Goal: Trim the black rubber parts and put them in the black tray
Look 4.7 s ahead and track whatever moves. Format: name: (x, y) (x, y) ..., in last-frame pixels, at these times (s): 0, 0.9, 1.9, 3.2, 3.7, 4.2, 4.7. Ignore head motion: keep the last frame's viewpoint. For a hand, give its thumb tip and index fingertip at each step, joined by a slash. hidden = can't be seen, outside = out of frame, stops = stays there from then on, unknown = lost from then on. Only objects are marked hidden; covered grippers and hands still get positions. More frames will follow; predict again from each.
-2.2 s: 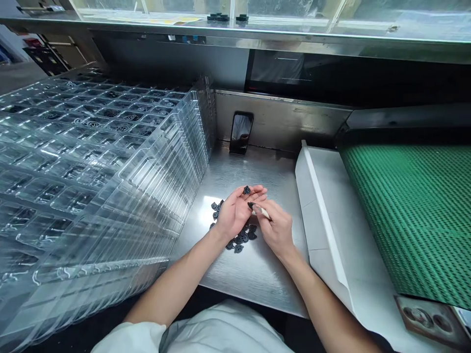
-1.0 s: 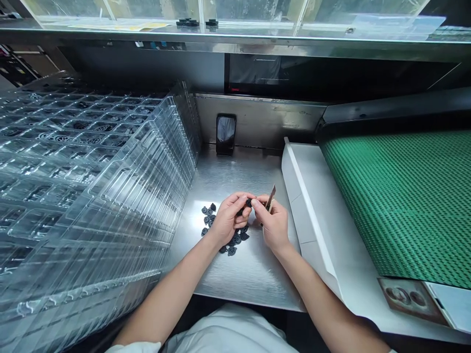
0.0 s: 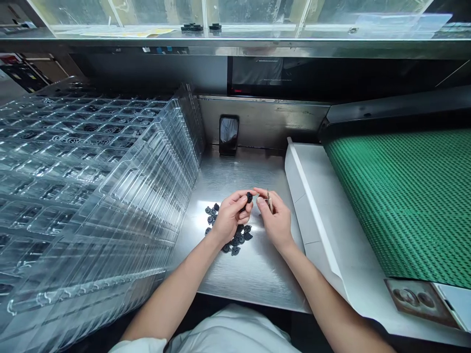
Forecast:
trimming knife with pale handle: (269, 202) (257, 203) (256, 204) (258, 205) (257, 204) (257, 203) (267, 210)
left hand: (251, 197)/(255, 194) (243, 194)/(249, 189) (242, 195)/(249, 190) (242, 195)/(248, 190) (241, 194)/(248, 190) (241, 194)/(248, 191) (251, 198)/(256, 205)
right hand: (258, 198)/(253, 191) (252, 202)/(251, 209) (252, 203)/(251, 210) (252, 203)/(252, 211) (252, 203)/(253, 211) (254, 202)/(253, 210) (252, 205)/(257, 208)

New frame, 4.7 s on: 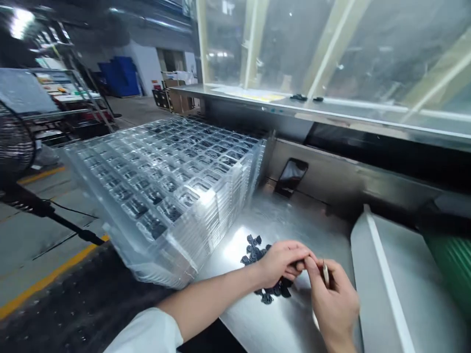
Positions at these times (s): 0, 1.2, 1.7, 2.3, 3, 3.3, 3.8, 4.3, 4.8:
trimming knife with pale handle: (325, 276) hidden hidden (297, 266) (304, 264) (307, 264) (338, 269) (338, 276) (329, 276)
small black rubber part: hidden hidden hidden hidden hidden (279, 245) (308, 257) (311, 255) (307, 253)
left hand: (314, 252)/(314, 262) (138, 122)/(134, 123) (141, 129)/(146, 126) outside (276, 254)/(273, 250) (279, 248)/(276, 246) (310, 259)/(304, 259) (303, 253)/(301, 246) (310, 255)/(307, 251)

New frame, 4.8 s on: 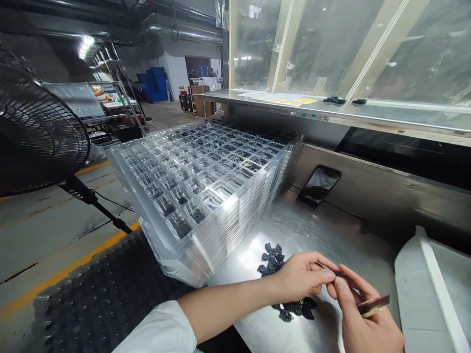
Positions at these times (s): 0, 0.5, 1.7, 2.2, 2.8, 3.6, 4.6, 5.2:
trimming knife with pale handle: (366, 307) (356, 306) (380, 307) (360, 291) (347, 291) (350, 292) (339, 303) (323, 293)
small black rubber part: (338, 275) hidden (340, 278) (331, 264) (334, 265) (334, 268) (308, 266) (313, 261)
left hand: (343, 278)/(338, 273) (331, 274)/(331, 276) (347, 288)/(352, 274) (338, 270)/(337, 261) (338, 270)/(336, 259) (337, 270)/(338, 263) (309, 250)/(306, 250) (315, 254)/(314, 258)
right hand: (338, 276)/(343, 269) (330, 279)/(330, 271) (342, 279)/(338, 279) (353, 284)/(338, 275) (341, 281)/(330, 291) (343, 283)/(334, 297) (326, 283)/(323, 278) (317, 277)/(315, 270)

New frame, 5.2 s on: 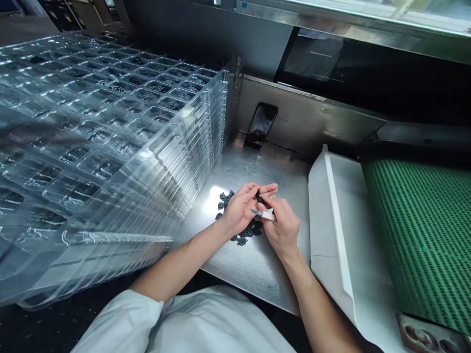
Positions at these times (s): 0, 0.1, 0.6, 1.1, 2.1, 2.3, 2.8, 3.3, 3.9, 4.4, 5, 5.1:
trimming knife with pale handle: (266, 214) (264, 214) (288, 214) (287, 210) (292, 211) (288, 212) (300, 210) (293, 208) (281, 205) stops
small black rubber part: (258, 193) (257, 193) (255, 196) (262, 207) (262, 206) hidden hidden hidden hidden hidden hidden hidden
small black rubber part: (261, 200) (260, 200) (273, 201) (270, 202) (272, 199) (270, 202) (276, 200) (271, 193) stops
left hand: (258, 187)/(258, 190) (258, 187)/(257, 190) (261, 190)/(258, 191) (273, 195)/(276, 198) (272, 192)/(277, 198) (274, 194)/(272, 199) (284, 205)/(285, 199) (274, 195)/(275, 190) stops
right hand: (261, 204)/(260, 199) (260, 204)/(261, 198) (278, 202)/(270, 203) (273, 201)/(270, 208) (276, 203)/(274, 209) (276, 203)/(273, 207) (282, 201)/(278, 199) (285, 203)/(276, 194) (276, 201)/(271, 210) stops

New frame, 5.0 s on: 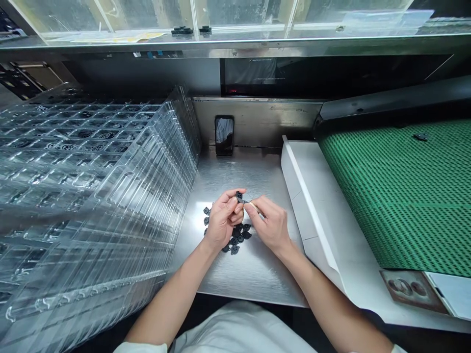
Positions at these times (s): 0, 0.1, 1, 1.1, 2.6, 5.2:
trimming knife with pale handle: (254, 205) (254, 204) (254, 204) (254, 204) (265, 198) hidden
small black rubber part: (239, 196) (239, 195) (239, 196) (239, 196) (246, 199) (72, 148)
left hand: (239, 198)/(243, 191) (239, 197)/(243, 191) (238, 198)/(243, 191) (238, 198)/(244, 190) (246, 201)/(252, 195) (84, 165)/(95, 159)

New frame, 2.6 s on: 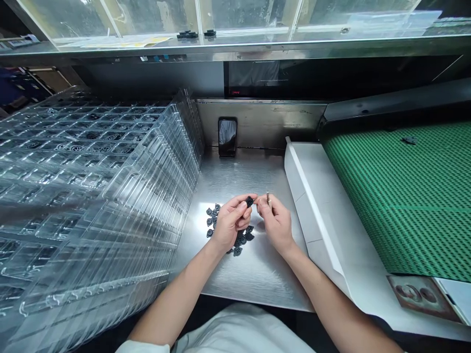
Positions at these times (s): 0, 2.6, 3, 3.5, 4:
trimming knife with pale handle: (268, 200) hidden (250, 210) (242, 213) hidden
small black rubber part: (249, 201) (82, 149) hidden hidden hidden
left hand: (249, 203)/(255, 197) (93, 165)/(103, 160) (35, 50)/(81, 76) outside outside

